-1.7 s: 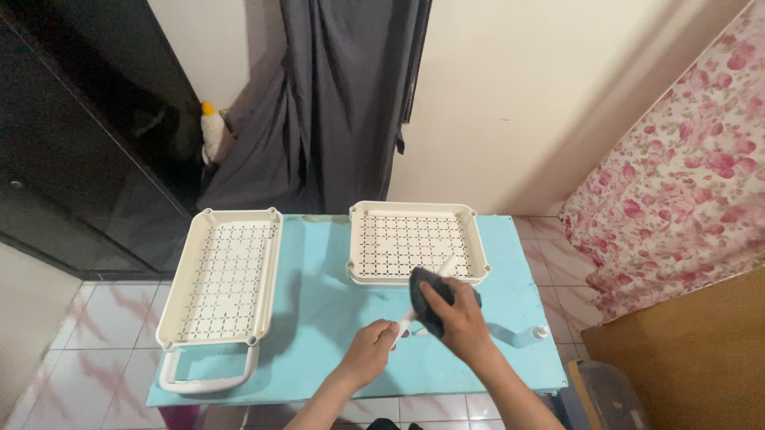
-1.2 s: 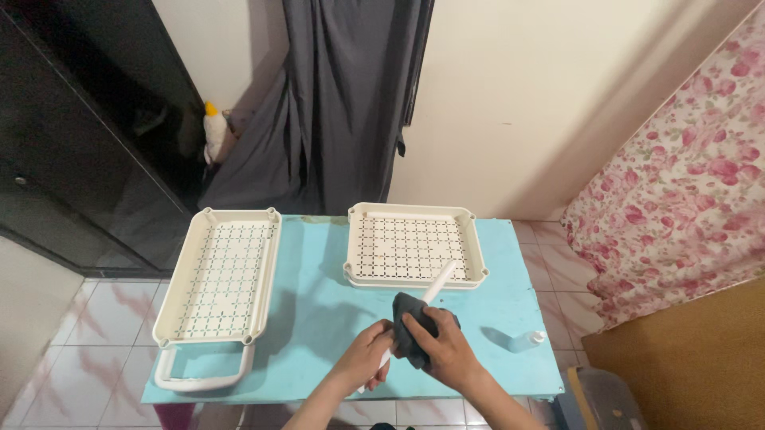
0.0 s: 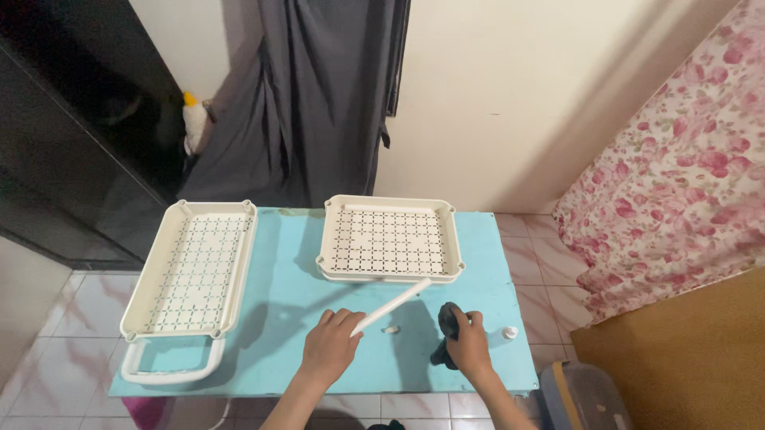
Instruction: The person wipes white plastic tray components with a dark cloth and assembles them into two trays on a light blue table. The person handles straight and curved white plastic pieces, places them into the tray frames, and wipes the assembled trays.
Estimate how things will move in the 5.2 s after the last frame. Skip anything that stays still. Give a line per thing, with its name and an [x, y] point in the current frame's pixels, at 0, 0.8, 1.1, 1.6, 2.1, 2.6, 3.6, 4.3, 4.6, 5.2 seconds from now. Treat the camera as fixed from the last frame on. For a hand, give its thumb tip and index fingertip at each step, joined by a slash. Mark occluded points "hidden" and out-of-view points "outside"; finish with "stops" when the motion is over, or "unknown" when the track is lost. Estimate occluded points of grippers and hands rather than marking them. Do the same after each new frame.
dark cloth: [448, 332] [452, 305] [452, 339] stops
straight white plastic tube: [385, 311] [407, 310] [401, 292] [414, 288] [391, 233] [390, 217] [391, 210] stops
left hand: [359, 337]/[363, 318] [382, 332]/[383, 316] [375, 315]/[375, 298] [386, 302]/[380, 278] [350, 235]/[341, 224] [350, 229]/[344, 216] [353, 249]/[345, 224] [366, 293]/[357, 262] [343, 297]/[334, 264] [218, 303]/[214, 286]
right hand: [452, 335]/[454, 306] [458, 317]/[465, 285] [457, 332]/[460, 306] [467, 279]/[466, 274] [442, 233]/[446, 230] [426, 235]/[435, 221] [431, 250]/[445, 225] [438, 294]/[458, 261] [412, 293]/[430, 257] [281, 297]/[296, 260]

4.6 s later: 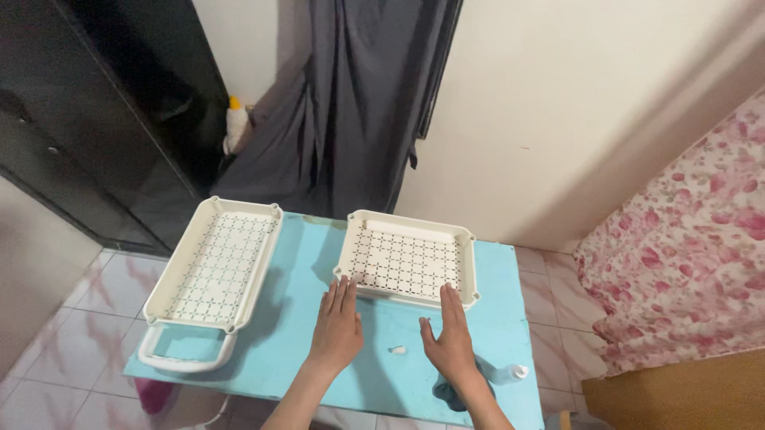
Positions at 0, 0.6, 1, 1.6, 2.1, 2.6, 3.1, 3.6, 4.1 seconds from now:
dark cloth: [449, 389] [449, 389] [449, 389] [449, 389] [449, 389] [449, 389] [457, 381] [391, 346] [381, 350]
straight white plastic tube: hidden [255, 267] [255, 267] [248, 267] [343, 273] [391, 322] [396, 329] [408, 320] [401, 316]
left hand: [354, 316]/[350, 282] [234, 306]/[233, 289] [235, 314]/[232, 310] [237, 306]/[231, 304] [319, 335]/[315, 327] [395, 330]/[396, 332] [390, 336]/[398, 328] [379, 357]/[379, 347] [365, 357]/[368, 341]
right hand: [423, 321]/[446, 288] [294, 308]/[313, 274] [260, 324]/[273, 294] [263, 318]/[278, 292] [333, 311]/[340, 302] [401, 354]/[404, 347] [460, 377]/[469, 359] [398, 367]/[387, 328] [391, 372]/[375, 326]

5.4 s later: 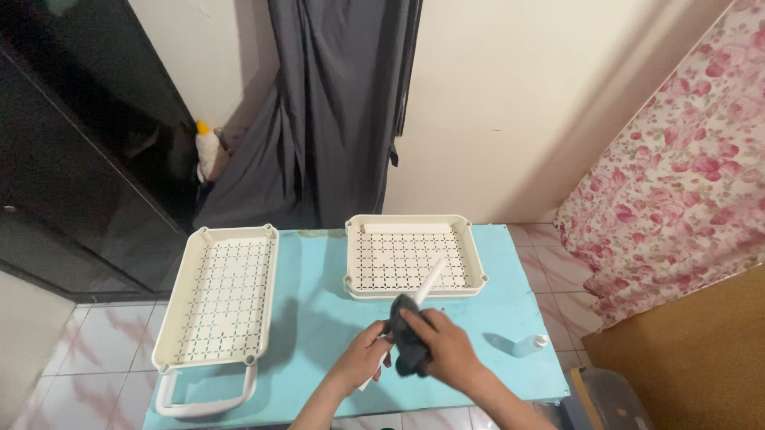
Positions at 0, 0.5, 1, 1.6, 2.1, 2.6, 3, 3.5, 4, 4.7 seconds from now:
dark cloth: [408, 336] [440, 297] [425, 326] [422, 355] [396, 337] [451, 287] [400, 340] [407, 340] [401, 346] [406, 336]
straight white plastic tube: [406, 318] [410, 318] [405, 333] [369, 296] [413, 303] [411, 320] [417, 309] [418, 310] [412, 316] [409, 315]
left hand: [391, 341]/[400, 333] [394, 350]/[399, 332] [380, 350]/[380, 345] [401, 324]/[396, 321] [393, 338]/[396, 334] [384, 363]/[386, 343] [385, 343]/[393, 352] [391, 360]/[388, 341] [383, 340]/[392, 342] [382, 335]/[394, 339]
right hand: [424, 358]/[407, 309] [448, 314]/[439, 272] [436, 324]/[428, 303] [416, 347]/[429, 334] [417, 356]/[404, 318] [465, 309]/[464, 268] [413, 363]/[398, 319] [423, 368]/[401, 311] [418, 376]/[396, 318] [418, 357]/[403, 312]

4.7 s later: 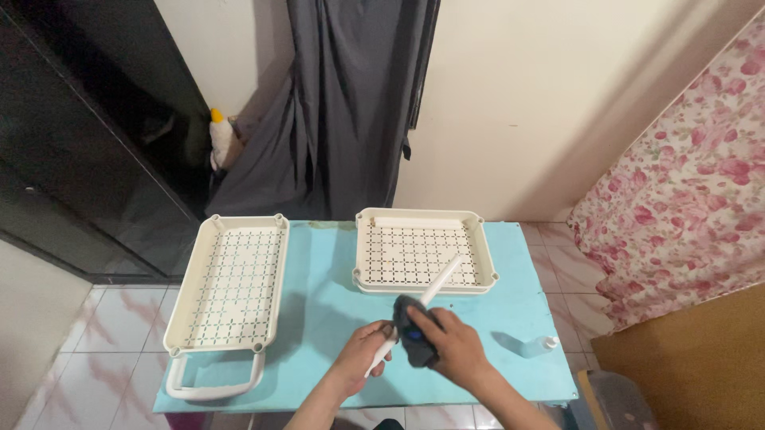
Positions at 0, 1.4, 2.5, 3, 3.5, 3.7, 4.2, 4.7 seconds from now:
dark cloth: [414, 331] [446, 304] [434, 307] [403, 356] [411, 323] [420, 309] [419, 300] [417, 295]
straight white plastic tube: [417, 311] [417, 319] [426, 306] [429, 303] [432, 293] [433, 293] [435, 280] [422, 285]
left hand: [389, 329]/[401, 333] [393, 329]/[408, 328] [401, 315]/[416, 311] [401, 317]/[417, 312] [395, 330]/[395, 318] [394, 324]/[391, 315] [399, 312]/[398, 310] [389, 304]/[395, 310]
right hand: [425, 353]/[411, 307] [449, 323]/[450, 272] [434, 329]/[434, 286] [413, 382]/[396, 337] [419, 343]/[413, 296] [426, 321]/[422, 281] [423, 316]/[423, 275] [419, 314]/[418, 273]

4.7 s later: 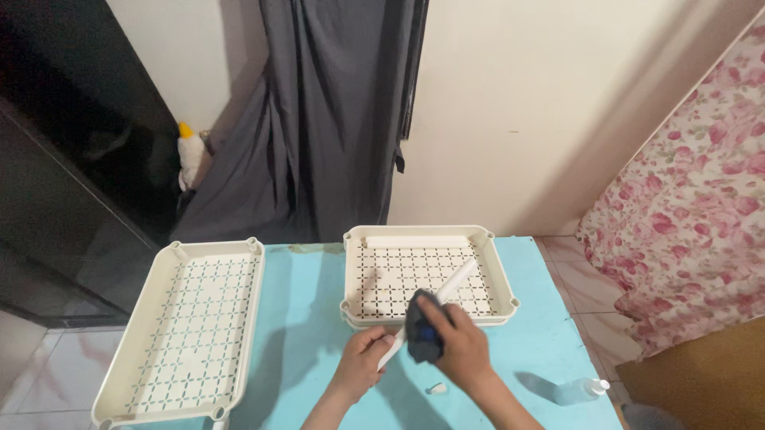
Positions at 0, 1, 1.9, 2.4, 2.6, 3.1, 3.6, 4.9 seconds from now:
dark cloth: [423, 326] [416, 335] [416, 389] [444, 314] [417, 351] [423, 340] [439, 326] [408, 370]
straight white plastic tube: [428, 312] [434, 309] [382, 286] [417, 342] [424, 321] [423, 333] [416, 344] [426, 333]
left hand: [389, 339]/[396, 346] [398, 352]/[388, 331] [389, 322]/[396, 317] [402, 376]/[408, 361] [400, 385]/[404, 358] [401, 379]/[404, 353] [401, 379]/[405, 361] [395, 374]/[394, 352]
right hand: [427, 350]/[424, 297] [426, 347]/[414, 302] [412, 397]/[416, 356] [445, 332]/[443, 291] [421, 372]/[412, 327] [428, 369]/[422, 319] [447, 361]/[440, 301] [411, 390]/[400, 346]

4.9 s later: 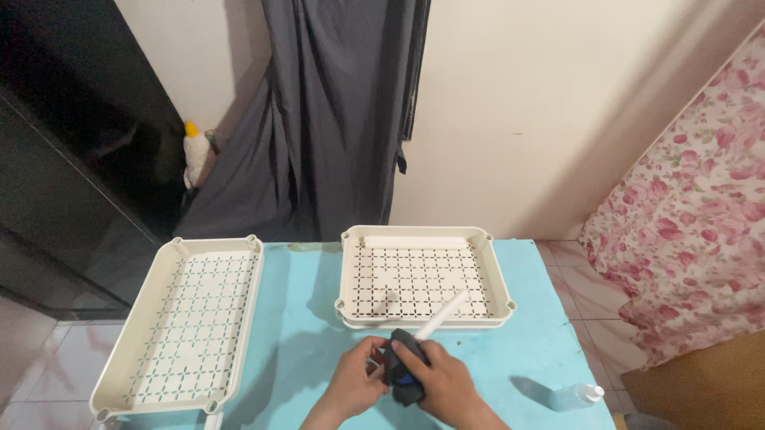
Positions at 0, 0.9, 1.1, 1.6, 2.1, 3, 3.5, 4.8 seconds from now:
dark cloth: [405, 367] [444, 326] [422, 357] [494, 331] [429, 359] [449, 298] [454, 321] [489, 332]
straight white plastic tube: [424, 330] [428, 330] [452, 317] [425, 330] [376, 277] [421, 323] [425, 349] [424, 350]
left hand: [392, 370]/[392, 348] [401, 368]/[404, 350] [395, 372]/[393, 354] [384, 349]/[383, 339] [407, 317]/[403, 317] [406, 367]/[403, 341] [402, 372]/[413, 377] [390, 382]/[389, 386]
right hand: [407, 387]/[397, 342] [452, 359]/[442, 296] [433, 374]/[419, 319] [501, 331]/[498, 295] [418, 374]/[429, 343] [449, 322]/[442, 274] [452, 350]/[453, 298] [498, 336]/[504, 298]

